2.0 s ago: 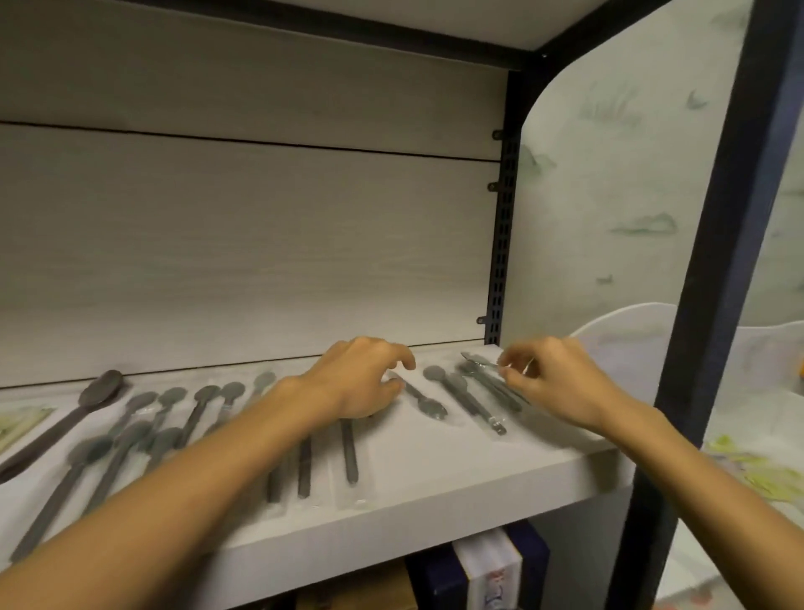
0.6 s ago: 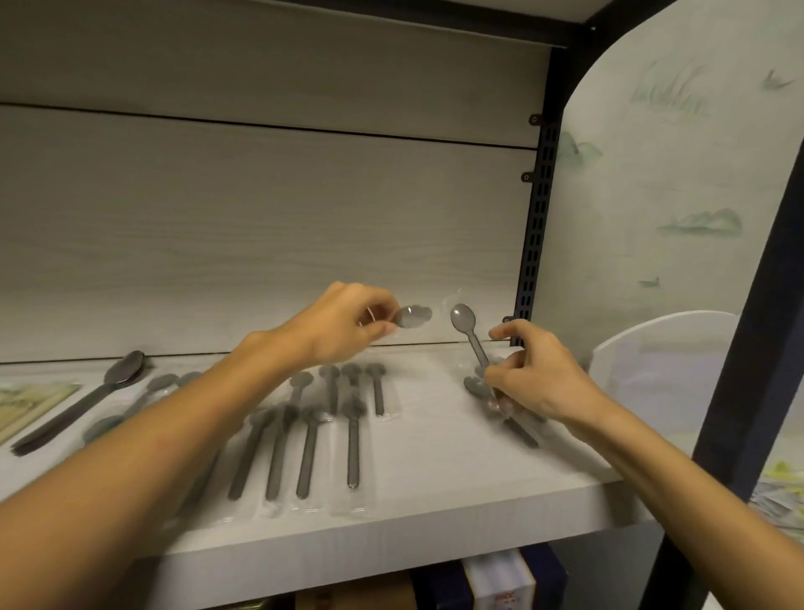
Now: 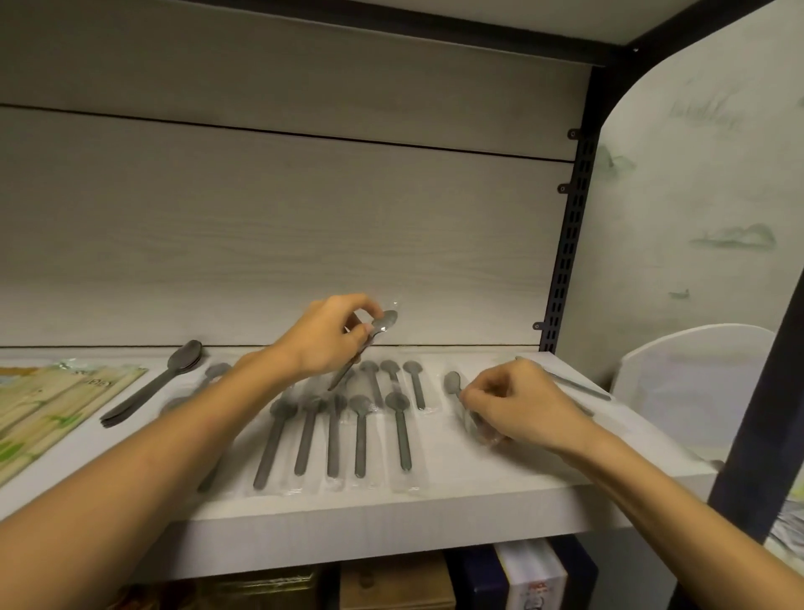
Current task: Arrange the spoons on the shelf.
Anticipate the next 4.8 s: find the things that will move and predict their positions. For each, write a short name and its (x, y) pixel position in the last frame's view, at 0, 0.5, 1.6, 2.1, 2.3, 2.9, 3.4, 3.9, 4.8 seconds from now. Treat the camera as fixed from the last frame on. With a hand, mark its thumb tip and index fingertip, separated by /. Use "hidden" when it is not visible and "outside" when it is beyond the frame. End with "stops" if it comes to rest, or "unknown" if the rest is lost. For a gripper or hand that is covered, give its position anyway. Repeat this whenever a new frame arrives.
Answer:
wrapped gray plastic spoon: (364, 343) (357, 367) (396, 344) (442, 351) (455, 359) (461, 377) stops
wrapped gray plastic spoon: (462, 402) (423, 408) (428, 428) stops
wrapped gray plastic spoon: (545, 404) (545, 404) (545, 404) (545, 404) (545, 404) (545, 404) (561, 405) (607, 377) (495, 405)
wrapped gray plastic spoon: (552, 391) (552, 391) (552, 391) (552, 391) (552, 391) (552, 391) (554, 395) (556, 398) (427, 356)
left hand: (368, 322)/(383, 322) (373, 341)/(383, 337) (398, 336)/(403, 343) (436, 352)/(427, 327) (454, 348)/(437, 336) (457, 382)/(448, 377) (478, 366)/(474, 365) (540, 402)/(554, 400) (417, 358)/(430, 356)
right hand: (468, 396)/(468, 420) (413, 419)/(430, 406) (485, 366)/(482, 371) (497, 354)/(494, 363) (496, 361)/(495, 371) (527, 354)/(529, 360) (540, 403)/(536, 385) (607, 383)/(597, 364) (489, 409)/(484, 407)

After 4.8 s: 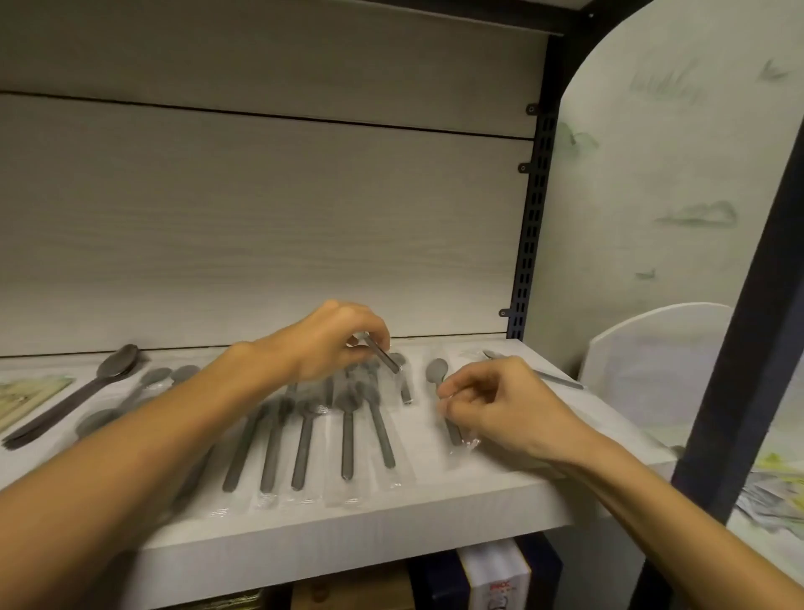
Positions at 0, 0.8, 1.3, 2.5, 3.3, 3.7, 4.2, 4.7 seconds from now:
wrapped gray plastic spoon: (446, 401) (404, 434) stops
wrapped gray plastic spoon: (377, 351) (368, 349) (427, 349) (443, 394) (433, 373) stops
wrapped gray plastic spoon: hidden hidden hidden (522, 365) (522, 365) (553, 384) (546, 382) (492, 421)
wrapped gray plastic spoon: (540, 372) (540, 372) hidden hidden (525, 360) (546, 344) (547, 352) (489, 366)
left hand: (370, 353)/(385, 350) (366, 346)/(369, 344) (424, 351)/(424, 346) (460, 373)/(446, 377) (439, 354)/(432, 356) (508, 383)/(522, 374) (482, 357)/(491, 364) (426, 369)/(451, 366)
right hand: (443, 405)/(437, 403) (428, 393)/(428, 400) (471, 351)/(464, 360) (496, 338)/(489, 334) (561, 359)/(541, 344) (578, 344)/(560, 329) (567, 355)/(539, 344) (497, 362)/(485, 360)

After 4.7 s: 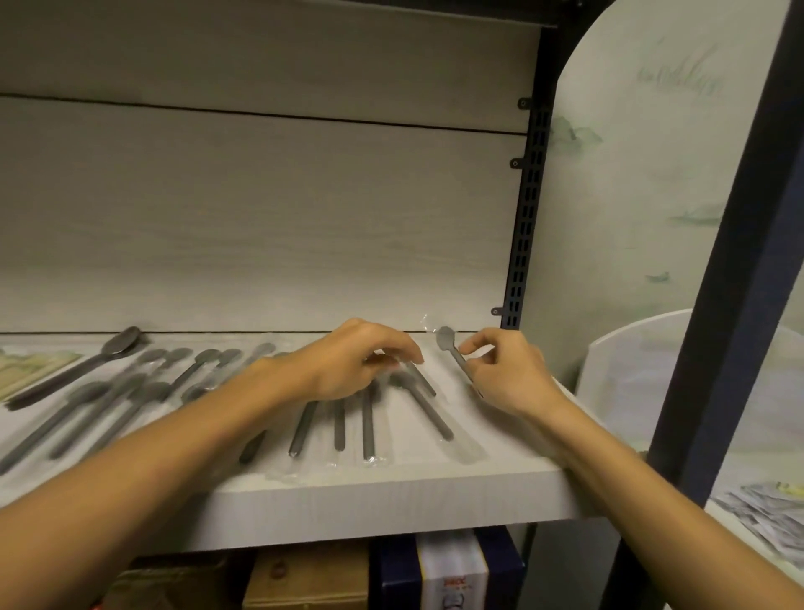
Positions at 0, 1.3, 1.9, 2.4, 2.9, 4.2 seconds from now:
wrapped gray plastic spoon: (423, 405) (393, 409) (395, 410) (392, 390) stops
wrapped gray plastic spoon: (460, 360) (436, 370) (424, 363) stops
left hand: (395, 359)/(422, 358) (418, 388)/(422, 384) (413, 385)/(411, 380) (372, 372)/(368, 353) (160, 387)/(182, 361) (133, 414)/(177, 392)
right hand: (471, 357)/(459, 354) (435, 366)/(437, 359) (425, 375)/(423, 369) (414, 356)/(427, 333) (307, 373)/(328, 349) (209, 401)/(239, 374)

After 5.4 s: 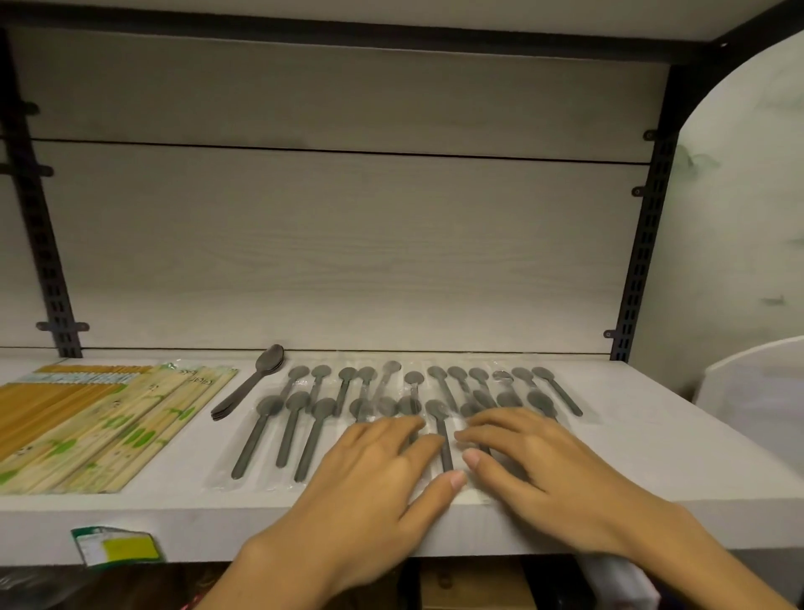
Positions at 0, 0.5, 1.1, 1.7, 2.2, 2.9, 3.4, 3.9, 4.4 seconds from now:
left hand: (462, 478)/(455, 426) (489, 478)/(482, 433) (487, 483)/(479, 431) (489, 497)/(487, 458) (498, 500)/(498, 455) (554, 495)/(533, 438) (602, 498)/(569, 457) (583, 509)/(558, 435) (326, 493)/(319, 430)
right hand: (469, 452)/(445, 431) (430, 384)/(416, 357) (428, 382)/(417, 353) (505, 472)/(480, 450) (518, 480)/(494, 437) (566, 476)/(532, 437) (592, 491)/(540, 459) (583, 483)/(544, 432) (458, 517)/(440, 451)

